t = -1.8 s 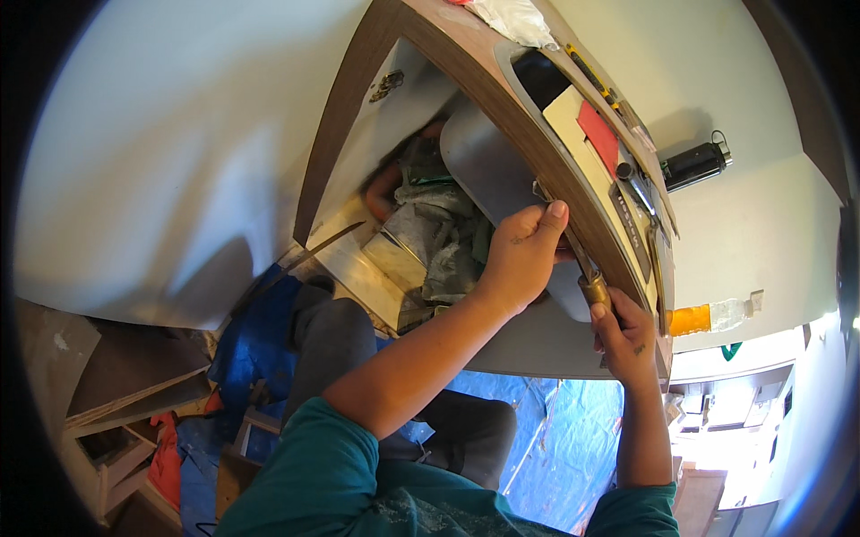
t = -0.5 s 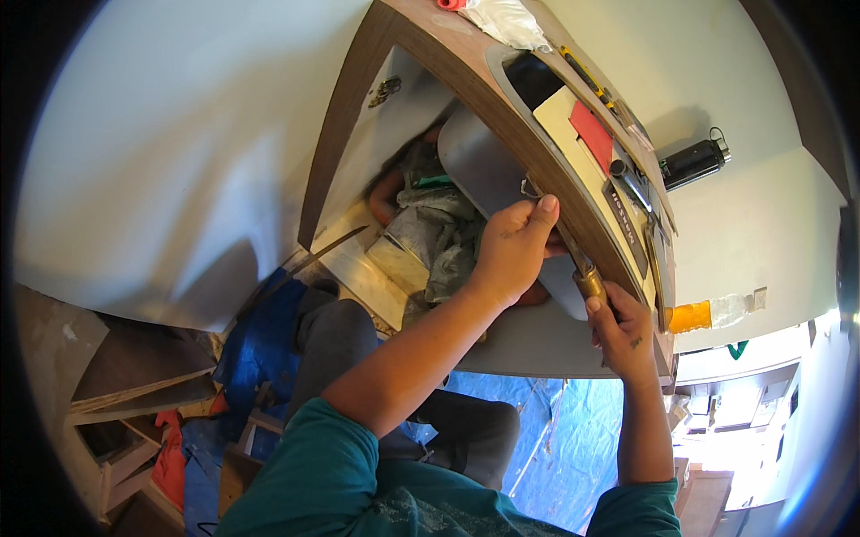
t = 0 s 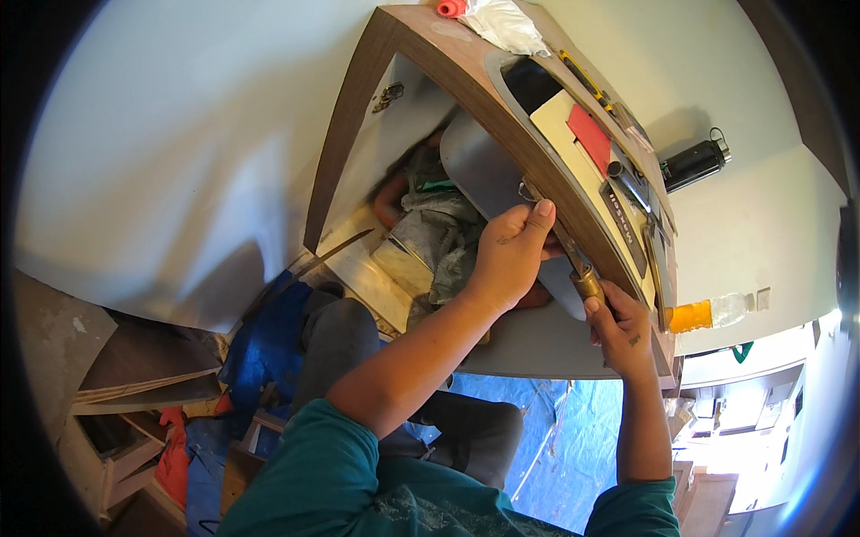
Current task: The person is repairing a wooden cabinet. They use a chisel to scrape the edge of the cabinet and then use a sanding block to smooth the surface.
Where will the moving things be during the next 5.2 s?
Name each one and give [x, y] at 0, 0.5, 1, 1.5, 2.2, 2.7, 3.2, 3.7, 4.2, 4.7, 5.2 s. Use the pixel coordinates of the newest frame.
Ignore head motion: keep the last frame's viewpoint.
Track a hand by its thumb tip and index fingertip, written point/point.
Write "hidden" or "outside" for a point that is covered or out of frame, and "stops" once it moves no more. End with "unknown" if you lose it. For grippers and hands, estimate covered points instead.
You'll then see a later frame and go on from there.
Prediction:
wide chisel with wooden handle and brass ferrule: [579, 262] [578, 260] [577, 260] [576, 258] [566, 244] [587, 343] [583, 306] [577, 269] [576, 264] [577, 265] [568, 263]
left hand: [545, 199]/[565, 215] [544, 193]/[566, 209] [543, 194]/[563, 206] [543, 190]/[563, 205] [526, 176]/[547, 189] [500, 176]/[511, 154] [508, 223]/[526, 209] [563, 243]/[565, 217] [561, 234]/[563, 220] [560, 238]/[563, 224] [558, 235]/[560, 227]
right hand: [589, 300]/[586, 300] [589, 296]/[588, 304] [587, 295]/[586, 302] [588, 295]/[587, 299] [579, 282]/[575, 284] [591, 384]/[578, 366] [584, 351]/[584, 327] [589, 309]/[587, 292] [589, 301]/[586, 284] [588, 305]/[584, 290] [582, 304]/[578, 289]

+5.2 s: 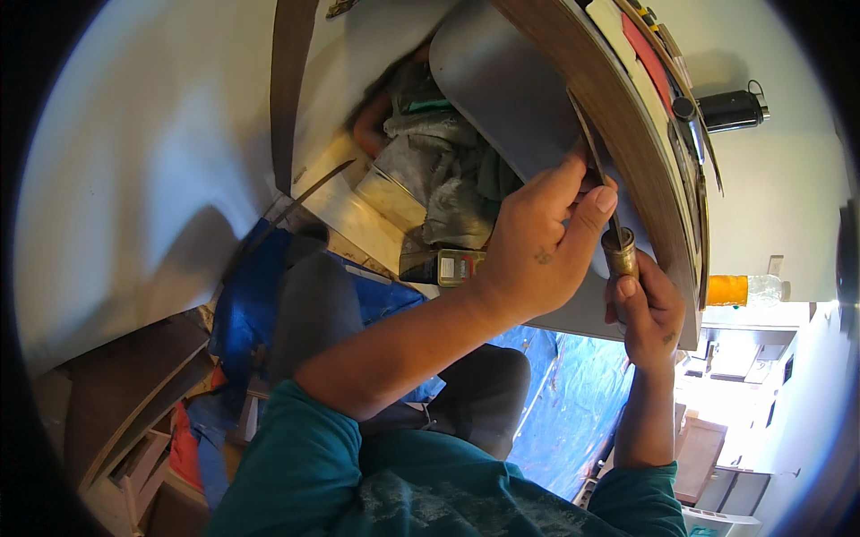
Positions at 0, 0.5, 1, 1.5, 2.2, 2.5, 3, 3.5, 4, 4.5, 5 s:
wide chisel with wooden handle and brass ferrule: [614, 226] [613, 222] [622, 226] [608, 202] [580, 168] [570, 289] [519, 387] stops
left hand: [613, 193]/[610, 178] [610, 188]/[610, 176] [615, 188]/[617, 181] [597, 158]/[603, 153] [546, 114]/[564, 115] [392, 12]/[432, 2] [566, 82]/[523, 57] outside/[447, 1] outside outside [521, 67]/[515, 71]
right hand: [624, 279]/[615, 253] [623, 278]/[616, 254] [627, 276]/[622, 253] [620, 261]/[615, 236] [593, 235]/[586, 225] [576, 343]/[561, 314] [515, 405]/[502, 408] stops

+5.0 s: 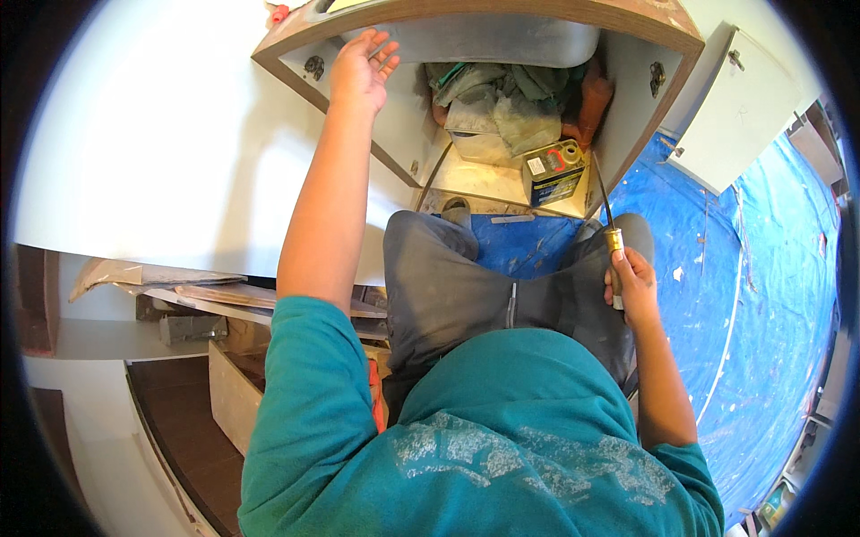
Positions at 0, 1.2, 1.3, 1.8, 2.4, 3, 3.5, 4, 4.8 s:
wide chisel with wooden handle and brass ferrule: [611, 227] [534, 63] outside outside outside stops
left hand: [364, 35]/[374, 34] [440, 206]/[430, 212] [437, 207]/[424, 216] [421, 199]/[414, 215] [426, 196]/[417, 210] [410, 198]/[410, 211] [422, 209]/[416, 210] [428, 233]/[422, 207] [444, 248]/[434, 224]
right hand: [616, 251]/[608, 261] [564, 115]/[563, 112] [474, 7]/[495, 9] outside outside [522, 220]/[521, 200] [575, 259]/[590, 236] [580, 260]/[594, 238] [586, 264]/[599, 241]

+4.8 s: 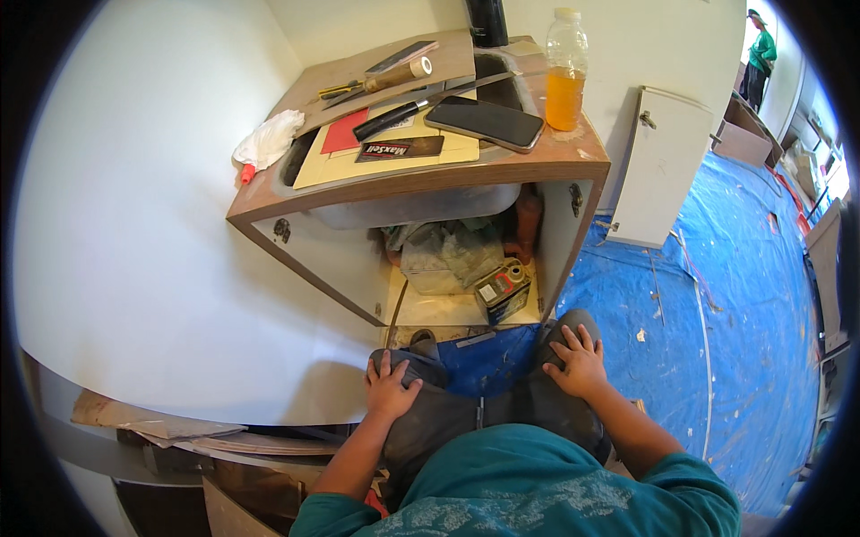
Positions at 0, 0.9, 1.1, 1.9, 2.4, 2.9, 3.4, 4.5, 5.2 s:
wide chisel with wooden handle and brass ferrule: [372, 85] [372, 85] [372, 85] [330, 46] [292, 41] [517, 313] [524, 353] [509, 373] [508, 375]
left hand: [420, 384]/[406, 364] [422, 270]/[416, 300] [411, 103]/[410, 97] [335, 51]/[338, 31] [226, 70]/[219, 27] [470, 385]/[431, 329] [436, 350]/[440, 321] [472, 301]/[490, 300] [422, 287]/[482, 289]
right hand: [547, 370]/[555, 345] [543, 367]/[551, 345] [547, 367]/[554, 344] [549, 363]/[553, 344] [546, 364]/[551, 345] [507, 326]/[477, 283] [513, 383]/[499, 371] [487, 406]/[495, 395] [488, 406]/[493, 396]

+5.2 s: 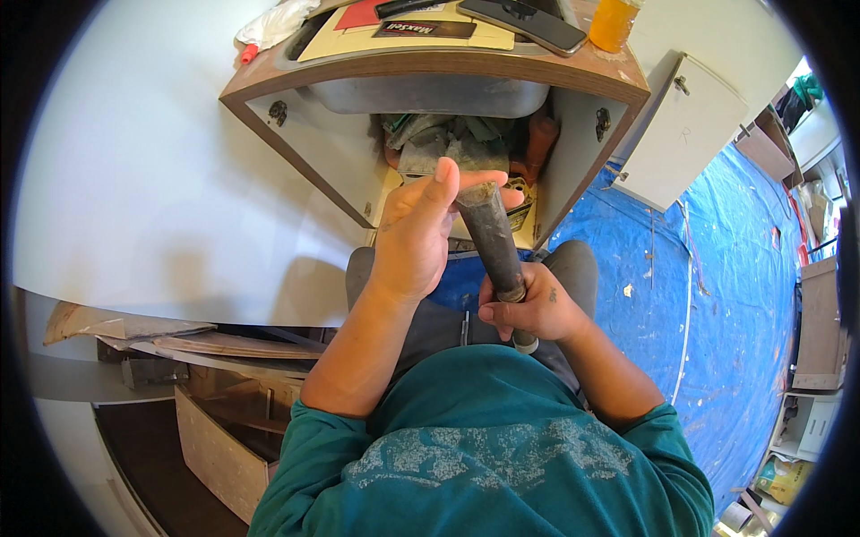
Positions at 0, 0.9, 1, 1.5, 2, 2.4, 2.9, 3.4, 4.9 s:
wide chisel with wooden handle and brass ferrule: [508, 285] [507, 287] [506, 287] [505, 286] [504, 285] [504, 286] [504, 285] [497, 261] [489, 235]
left hand: [434, 156]/[499, 176] [430, 171]/[489, 169] [430, 171]/[488, 168] [423, 167]/[486, 172] [449, 173]/[490, 187] [466, 177]/[490, 197] [428, 154]/[483, 182] [478, 191]/[494, 188] [483, 215]/[494, 187]
right hand: [480, 318]/[487, 307] [480, 318]/[487, 309] [480, 318]/[487, 309] [479, 317]/[487, 307] [478, 316]/[486, 309] [478, 315]/[486, 307] [480, 315]/[484, 307] [490, 299]/[476, 287] [491, 284]/[505, 255]

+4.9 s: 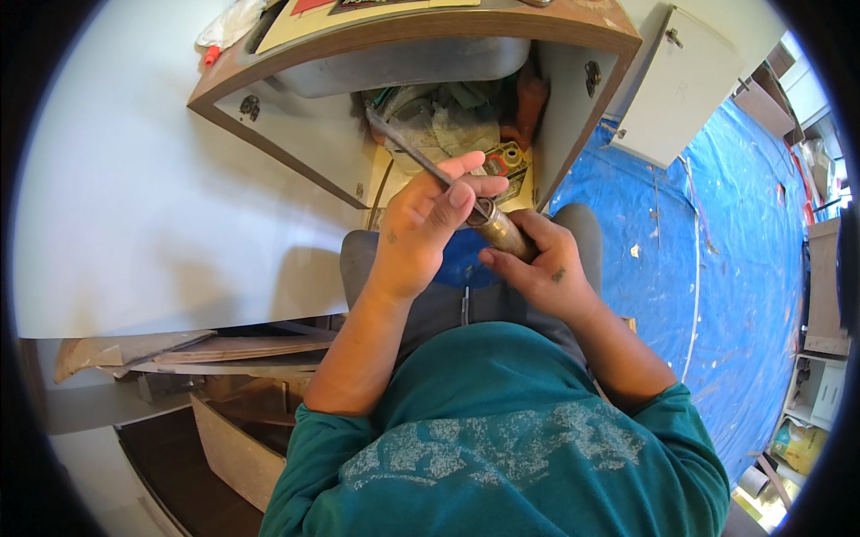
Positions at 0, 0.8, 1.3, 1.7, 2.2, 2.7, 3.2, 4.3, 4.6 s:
wide chisel with wooden handle and brass ferrule: [476, 208] [480, 213] [482, 214] [481, 215] [480, 219] [512, 227] [504, 222] [498, 212] [537, 181]
left hand: [462, 188]/[476, 155] [466, 210]/[472, 169] [476, 210]/[481, 171] [473, 209]/[477, 171] [471, 210]/[475, 175] [506, 213]/[509, 204] [495, 205]/[500, 198] [522, 202]/[518, 174] [565, 145]/[557, 128]
right hand: [484, 260]/[497, 228] [504, 238]/[519, 210] [505, 239]/[519, 212] [503, 243]/[518, 217] [498, 252]/[513, 226] [501, 269]/[498, 271] [503, 269]/[492, 270] [492, 285]/[477, 272] [550, 241]/[560, 219]

